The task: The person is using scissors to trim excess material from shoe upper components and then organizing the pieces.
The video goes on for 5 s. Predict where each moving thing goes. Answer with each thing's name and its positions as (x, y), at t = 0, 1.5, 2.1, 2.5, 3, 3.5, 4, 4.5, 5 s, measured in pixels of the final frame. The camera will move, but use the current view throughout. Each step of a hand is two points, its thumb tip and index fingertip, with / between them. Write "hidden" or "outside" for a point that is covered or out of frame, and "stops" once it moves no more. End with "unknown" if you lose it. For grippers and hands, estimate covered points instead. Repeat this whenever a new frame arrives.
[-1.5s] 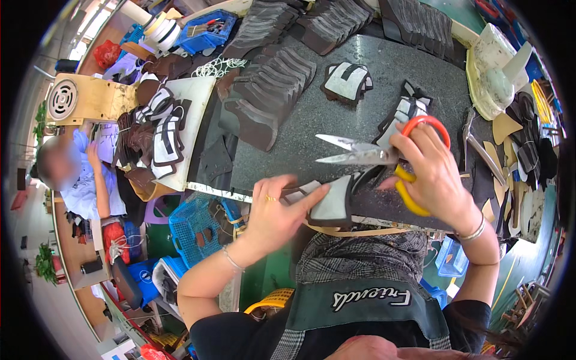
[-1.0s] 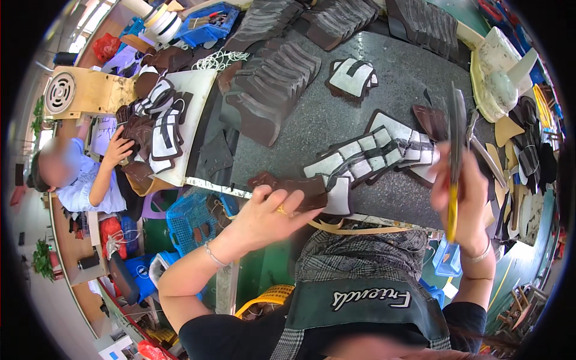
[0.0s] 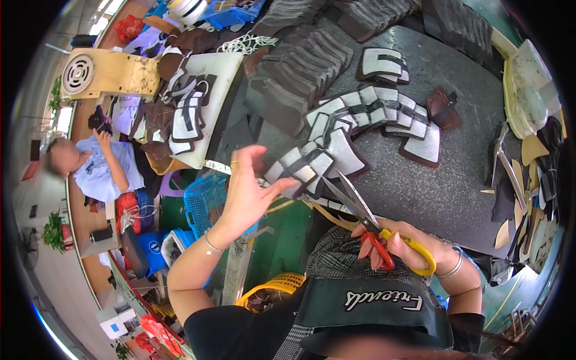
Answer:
scissors with red and yellow handles: (375, 229) (335, 218) (362, 225) (352, 219) (438, 217) (495, 111) (463, 203) (383, 200) (365, 204)
taped chain of brown and white shoe pieces: (356, 112) (351, 139) (351, 142) (372, 135) (372, 135) (389, 122) (403, 135) (390, 134) (387, 134)
left hand: (290, 182)/(263, 149) (279, 209)/(276, 175) (280, 226)/(284, 191) (279, 238)/(277, 206) (360, 40)/(366, 23) (292, 188)/(293, 140) (339, 164)/(327, 122) (318, 169)/(312, 143) (309, 174)/(306, 152)
right hand: (389, 232)/(358, 235) (335, 227)/(333, 234) (369, 235)/(356, 237) (357, 221)/(343, 237) (425, 239)/(418, 217) (472, 134)/(474, 113) (468, 230)/(434, 198) (394, 200)/(371, 216) (365, 210)/(360, 227)

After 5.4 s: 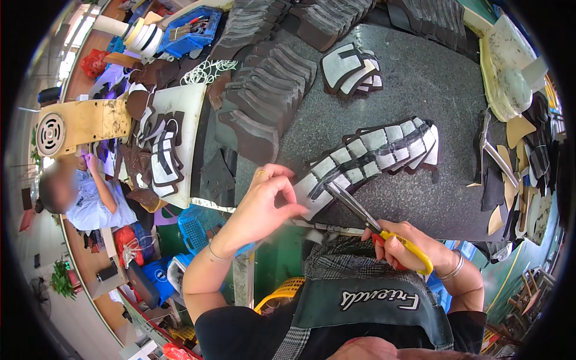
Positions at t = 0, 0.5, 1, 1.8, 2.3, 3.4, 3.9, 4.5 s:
scissors with red and yellow handles: (376, 228) (375, 223) (373, 226) (370, 220) (371, 223) (388, 228) (374, 205) (363, 208)
taped chain of brown and white shoe pieces: (369, 157) (360, 164) (360, 164) (360, 164) (364, 160) (364, 156) (353, 157) (351, 161)
compact stack of white-backed shoe pieces: hidden hidden hidden hidden (296, 191) (284, 206) (294, 195) (292, 203)
left hand: (302, 215)/(292, 197) (330, 268)/(334, 248) (314, 217)/(296, 195) (320, 260)/(307, 248) (308, 209)/(283, 166) (285, 218)/(285, 197) (306, 213)/(292, 190) (298, 228)/(287, 197)
right hand: (380, 242)/(367, 240) (386, 231)/(370, 238) (377, 229)/(370, 241) (370, 226)/(374, 242) (367, 229)/(375, 245) (391, 241)/(390, 252) (369, 213)/(388, 233) (357, 215)/(382, 231)

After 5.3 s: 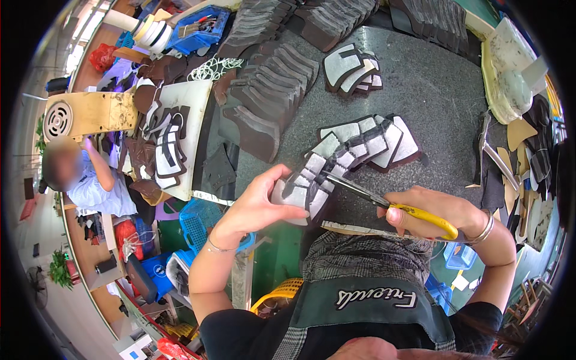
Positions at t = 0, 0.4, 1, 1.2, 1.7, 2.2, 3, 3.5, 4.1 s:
scissors with red and yellow handles: (383, 202) (371, 204) (377, 193) (397, 166) (499, 144) (429, 183) (383, 227) (364, 224) (381, 215)
taped chain of brown and white shoe pieces: (351, 153) (348, 157) (360, 139) (360, 139) (360, 139) (351, 156) (339, 170) (334, 178) (331, 172)
compact stack of white-backed shoe pieces: (299, 193) (294, 202) (293, 206) (346, 212) (433, 85) (425, 77) stops
left hand: (305, 213)/(301, 185) (291, 220)/(295, 193) (279, 232)/(284, 202) (329, 250)/(331, 203) (441, 94)/(427, 60) (359, 132)/(362, 106) (319, 206)/(293, 178) (304, 213)/(303, 198) (302, 198)/(285, 169)
right hand: (383, 211)/(403, 223) (373, 210)/(394, 225) (381, 197)/(373, 214) (362, 221)/(369, 176) (487, 138)/(477, 131) (443, 166)/(414, 213) (391, 231)/(379, 245) (361, 242)/(363, 235) (390, 222)/(388, 237)

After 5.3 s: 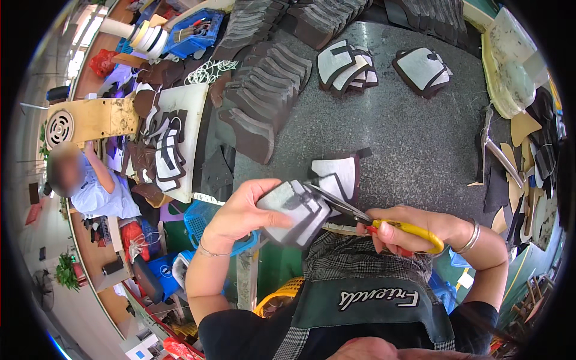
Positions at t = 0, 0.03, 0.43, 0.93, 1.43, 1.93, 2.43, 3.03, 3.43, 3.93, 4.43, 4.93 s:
scissors with red and yellow handles: (367, 220) (366, 219) (374, 218) (365, 199) (393, 223) (403, 213) (423, 210) (447, 194) (458, 265) (431, 264) (403, 299) (394, 274)
taped chain of brown and white shoe pieces: (315, 198) (315, 198) (317, 202) (328, 198) (319, 177) (336, 181) (365, 164) (398, 200) (348, 218) (346, 274) (340, 285) (345, 275)
left hand: (290, 221)/(296, 192) (292, 224)/(298, 195) (301, 237)/(296, 191) (328, 219)/(322, 186) (294, 201)/(303, 178) (313, 208)/(330, 188) (352, 188)/(347, 131) (367, 225)/(384, 230) (313, 224)/(333, 198) (321, 278)/(334, 236) (308, 293)/(330, 237) (318, 276)/(339, 237)
right hand: (379, 224)/(375, 243) (374, 224)/(373, 242) (389, 216)/(374, 242) (367, 195)/(363, 227) (402, 222)/(379, 233) (411, 229)/(386, 218) (429, 203)/(408, 230) (401, 226)/(419, 193) (431, 304)/(441, 249) (396, 304)/(432, 247) (395, 324)/(383, 280) (366, 302)/(389, 252)

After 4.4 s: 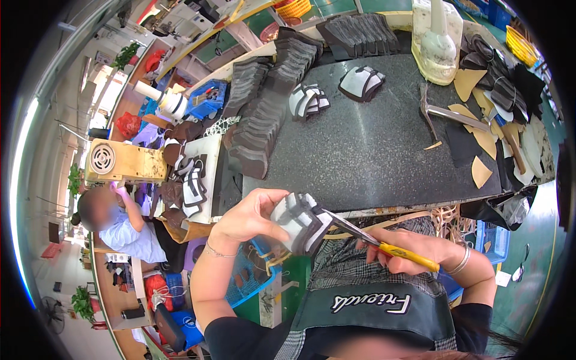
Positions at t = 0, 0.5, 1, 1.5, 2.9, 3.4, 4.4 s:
scissors with red and yellow handles: (376, 243) (364, 227) (470, 183) (500, 125) (493, 128) stops
taped chain of brown and white shoe pieces: (303, 222) (309, 220) (301, 111) (310, 106) hidden hidden hidden
fanned stack of white-backed shoe pieces: (309, 102) (309, 102) (309, 102) (314, 110) (373, 120) (374, 122) (377, 127)
black fabric piece: hidden hidden hidden hidden (305, 124) (295, 154) (305, 157)
black fabric piece: hidden hidden hidden hidden hidden (336, 168) (335, 183)
left hand: (287, 247)/(304, 207) (298, 239)/(312, 206) (299, 120)/(294, 87) (309, 125)/(300, 91) (304, 146)/(309, 141) (329, 201)/(335, 186) (323, 201)/(318, 166)
right hand: (381, 275)/(366, 248) (352, 268)/(364, 221) (449, 205)/(468, 167) (511, 132)/(513, 124) (387, 141)/(376, 107) (401, 146)/(391, 132) (359, 222)/(343, 197)

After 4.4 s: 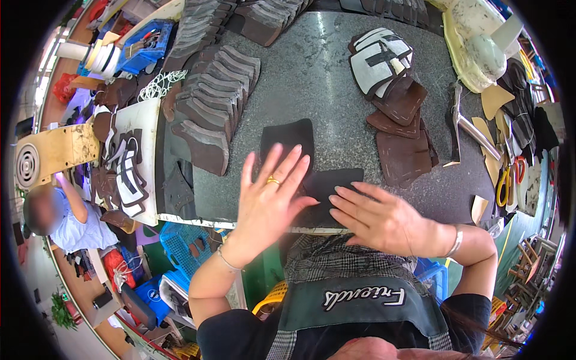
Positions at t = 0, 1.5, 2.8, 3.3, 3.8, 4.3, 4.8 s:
black fabric piece: (288, 146) (289, 144) (289, 144) (289, 144) (289, 144) (366, 161) (325, 134)
black fabric piece: (331, 192) (344, 184) (344, 216) (357, 203) (352, 208) (335, 192) hidden
brown leather shoe piece: hidden (349, 249) (345, 186) (357, 193) (348, 187) (329, 185) (366, 151)
left hand: (306, 203)/(305, 159) (323, 255)/(336, 252) (326, 239)/(343, 200) (342, 215)/(341, 198) (340, 194)/(339, 183) (328, 179)/(335, 172) (345, 173)/(347, 149)
right hand: (356, 241)/(340, 211) (375, 267)/(368, 256) (369, 219)/(363, 200) (357, 219)/(361, 187) (355, 200)/(358, 190) (398, 162)/(405, 147) (399, 171)/(405, 146)

